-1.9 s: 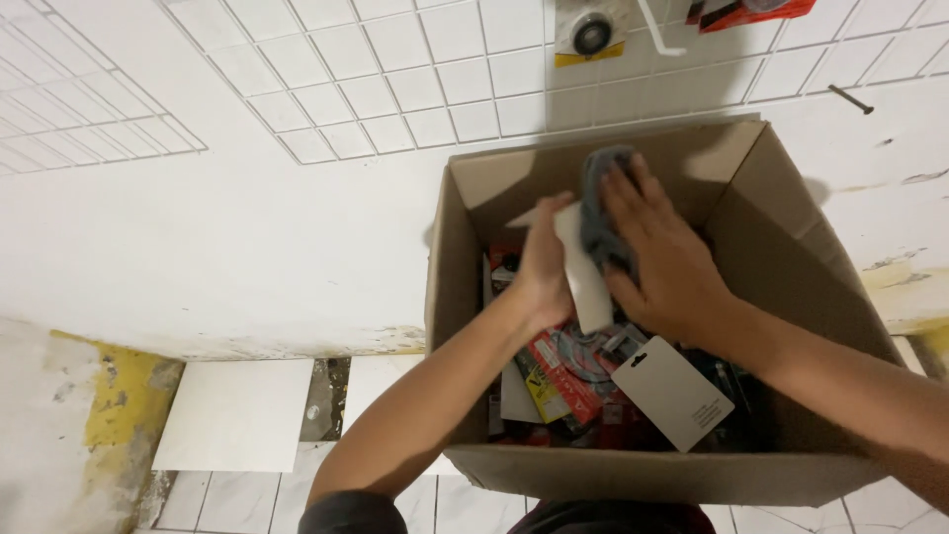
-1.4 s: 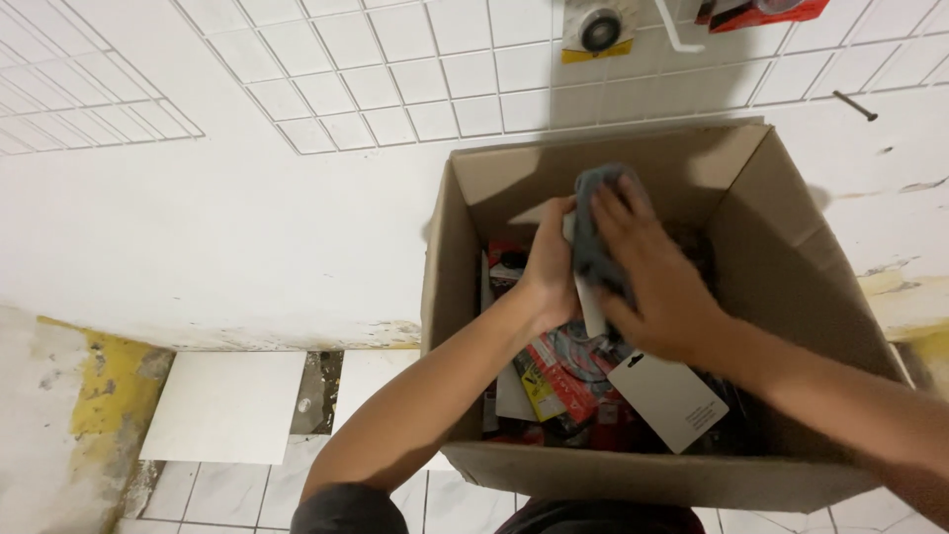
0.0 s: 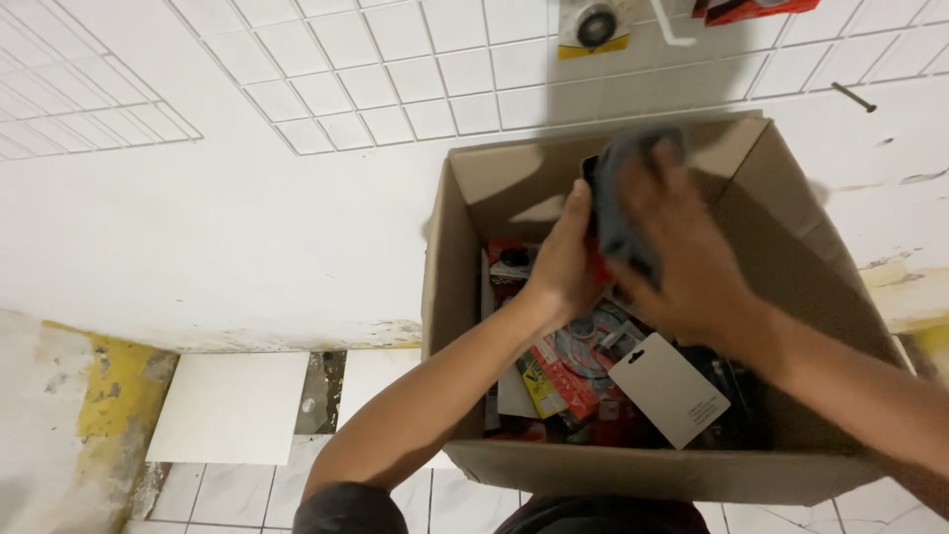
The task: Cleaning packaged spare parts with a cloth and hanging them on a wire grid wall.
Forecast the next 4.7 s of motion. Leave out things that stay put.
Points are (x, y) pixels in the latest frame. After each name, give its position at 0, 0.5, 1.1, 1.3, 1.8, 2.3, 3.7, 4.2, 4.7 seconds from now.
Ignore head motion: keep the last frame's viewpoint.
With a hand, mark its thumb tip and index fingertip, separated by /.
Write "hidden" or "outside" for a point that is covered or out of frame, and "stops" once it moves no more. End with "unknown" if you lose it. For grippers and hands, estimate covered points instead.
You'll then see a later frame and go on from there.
grey cleaning cloth: (629, 200) (634, 209) (643, 189) (609, 219) (626, 219) (622, 214) (646, 200) (627, 217) (636, 191)
black and red blister pack: (596, 223) (600, 224) (602, 215) (597, 184) (601, 164) (602, 162) (603, 240) (587, 239) (607, 242)
left hand: (580, 186)/(626, 176) (576, 182)/(625, 184) (570, 179)/(589, 173) (554, 172)/(591, 166) (545, 162)/(599, 175) (546, 170)/(603, 182) (576, 177)/(577, 175) (561, 174)/(564, 196) (574, 182)/(576, 186)
right hand: (610, 256)/(623, 167) (631, 275)/(605, 195) (636, 246)/(638, 154) (612, 282)/(600, 204) (598, 308)/(571, 234) (623, 286)/(587, 230) (650, 266)/(623, 218) (635, 286)/(606, 232) (648, 259)/(616, 204)

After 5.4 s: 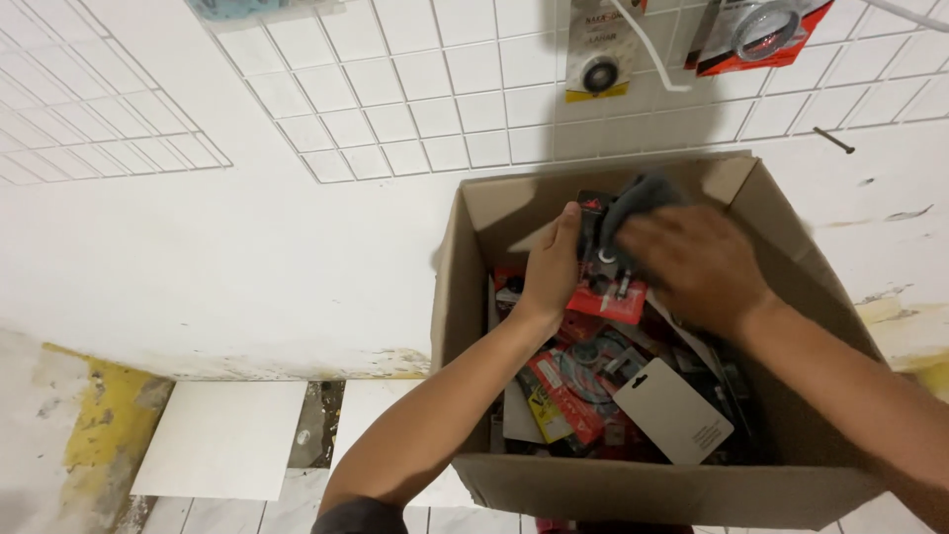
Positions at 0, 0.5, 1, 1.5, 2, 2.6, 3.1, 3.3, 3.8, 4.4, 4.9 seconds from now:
grey cleaning cloth: (638, 215) (628, 242) (632, 237) (634, 232) (643, 215) (638, 227) (639, 225) (640, 222) (632, 228) (644, 217) (637, 225)
black and red blister pack: (605, 263) (607, 286) (611, 282) (595, 257) (612, 264) (607, 262) (608, 263) (611, 268) (610, 285) (616, 270) (605, 260)
right hand: (653, 266)/(614, 232) (653, 289)/(613, 226) (651, 291)/(614, 227) (648, 287)/(607, 238) (661, 276)/(625, 212) (658, 271)/(619, 226) (658, 261)/(622, 221) (661, 263)/(624, 219) (639, 282)/(606, 239) (666, 278)/(626, 222) (662, 272)/(624, 231)

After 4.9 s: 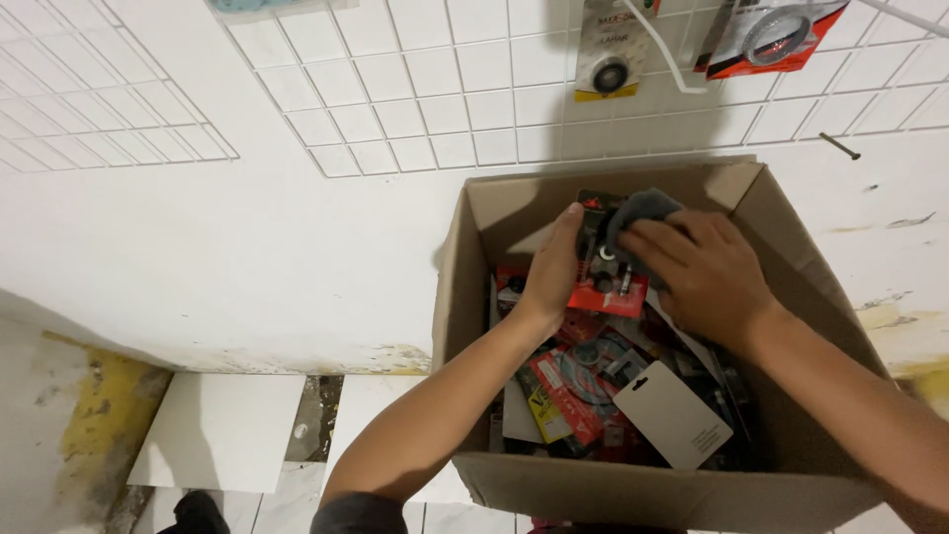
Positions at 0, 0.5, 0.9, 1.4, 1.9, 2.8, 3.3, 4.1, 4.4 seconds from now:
grey cleaning cloth: (639, 223) (647, 218) (642, 215) (671, 190) (627, 253) (675, 412) stops
black and red blister pack: (607, 258) (597, 250) (598, 250) (615, 255) (573, 221) (585, 65) outside outside outside
left hand: (576, 201)/(573, 203) (575, 203)/(571, 197) (575, 200)/(570, 196) (572, 211)/(583, 205) (522, 185)/(540, 182) (483, 35)/(528, 0) outside outside outside
right hand: (664, 270)/(625, 229) (650, 261)/(619, 246) (648, 254)/(618, 241) (674, 241)/(642, 206) (652, 288)/(614, 268) (707, 75)/outside outside outside outside

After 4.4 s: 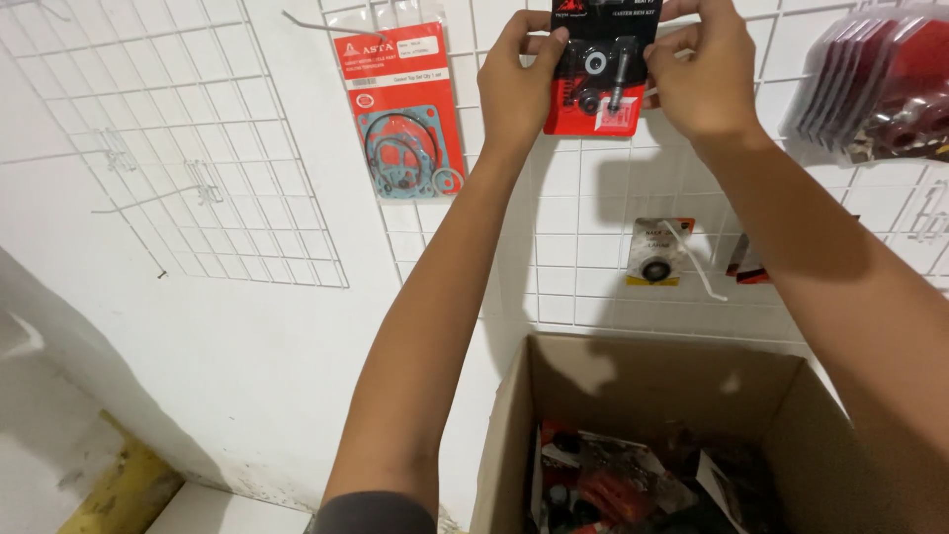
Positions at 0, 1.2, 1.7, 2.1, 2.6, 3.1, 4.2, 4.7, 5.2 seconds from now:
grey cleaning cloth: (694, 522) (694, 522) (694, 522) (694, 522) (700, 520) (724, 510) (739, 392) (694, 375) (717, 397)
black and red blister pack: (599, 62) (586, 105) hidden hidden hidden hidden hidden hidden hidden
clear plastic parts packet with red card: (623, 461) (623, 461) (623, 461) (623, 461) (632, 471) (684, 474) (680, 401) (693, 392) (679, 438)
left hand: (558, 36)/(557, 26) (561, 132)/(546, 123) (662, 406)/(659, 387) (657, 503)/(666, 471) (632, 511)/(629, 511) (656, 466)/(650, 467) (650, 374)/(690, 385) (663, 376)/(715, 405) (661, 397)/(707, 422)
right hand: (658, 55)/(662, 13) (693, 107)/(680, 116) (723, 435)/(709, 417) outside outside outside/(671, 512) (777, 427)/(786, 394) (674, 481)/(676, 445) (701, 443)/(720, 431)

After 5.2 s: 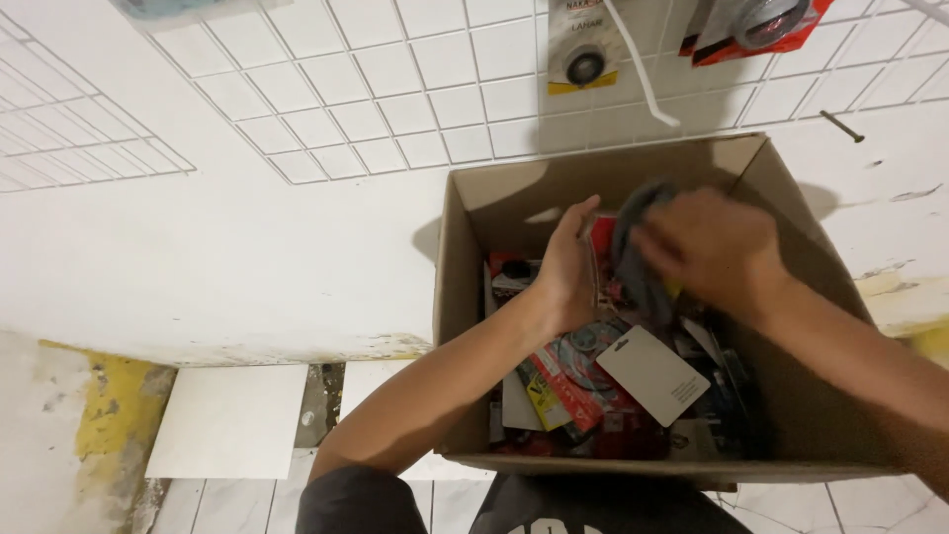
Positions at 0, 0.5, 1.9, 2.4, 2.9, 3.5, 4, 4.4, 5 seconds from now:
grey cleaning cloth: (641, 249) (631, 227) (640, 233) (658, 241) (637, 283) (682, 208) (652, 230) (646, 229) (636, 217)
clear plastic parts packet with red card: (605, 264) (595, 258) (607, 267) (618, 274) (630, 241) (630, 254) (621, 274) (618, 277) (601, 258)
left hand: (592, 203)/(641, 217) (593, 200)/(637, 220) (598, 196)/(638, 229) (606, 200)/(664, 221) (605, 200)/(651, 237) (606, 197)/(661, 207) (606, 198)/(629, 241) (610, 197)/(649, 219) (587, 189)/(647, 205)
right hand: (635, 242)/(654, 224) (620, 275)/(644, 226) (637, 261)/(627, 234) (653, 276)/(641, 237) (637, 294)/(629, 255) (663, 240)/(665, 201) (636, 252)/(639, 216) (630, 268)/(625, 232) (660, 244)/(647, 218)

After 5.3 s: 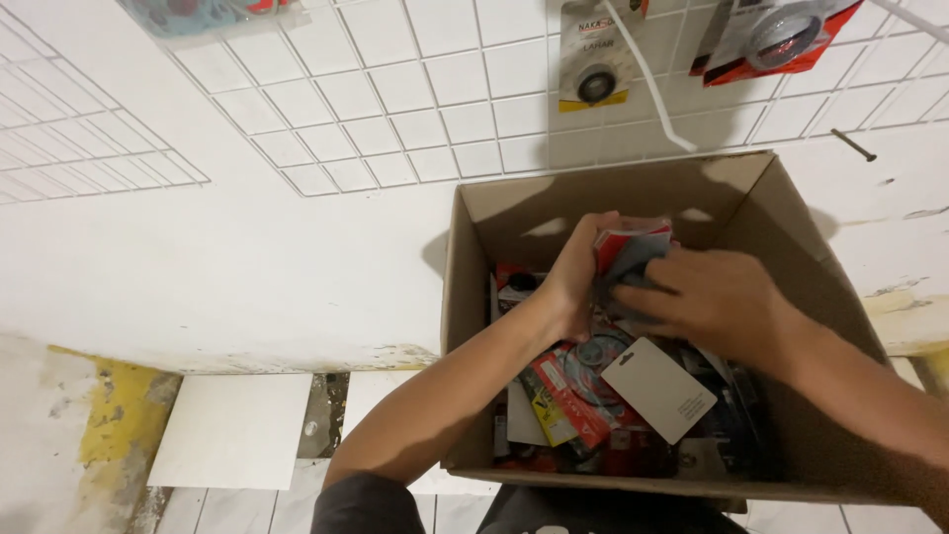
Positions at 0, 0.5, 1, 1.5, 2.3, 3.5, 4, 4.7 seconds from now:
grey cleaning cloth: (632, 270) (672, 227) (659, 221) (649, 249) (638, 243) (666, 233) (640, 232) (647, 231)
clear plastic parts packet with red card: (626, 249) (624, 265) (614, 274) (603, 259) (598, 264) (615, 248) (608, 265) (613, 258)
left hand: (611, 212)/(672, 225) (595, 202)/(653, 232) (591, 209)/(644, 243) (594, 214)/(642, 224) (596, 203)/(635, 207) (589, 203)/(639, 206) (588, 201)/(640, 204) (602, 205)/(644, 210)
right hand: (650, 313)/(624, 285) (667, 259)/(660, 239) (636, 278)/(626, 233) (639, 290)/(636, 247) (625, 282)/(608, 245) (650, 257)/(657, 201) (630, 260)/(624, 211) (634, 266)/(632, 215)

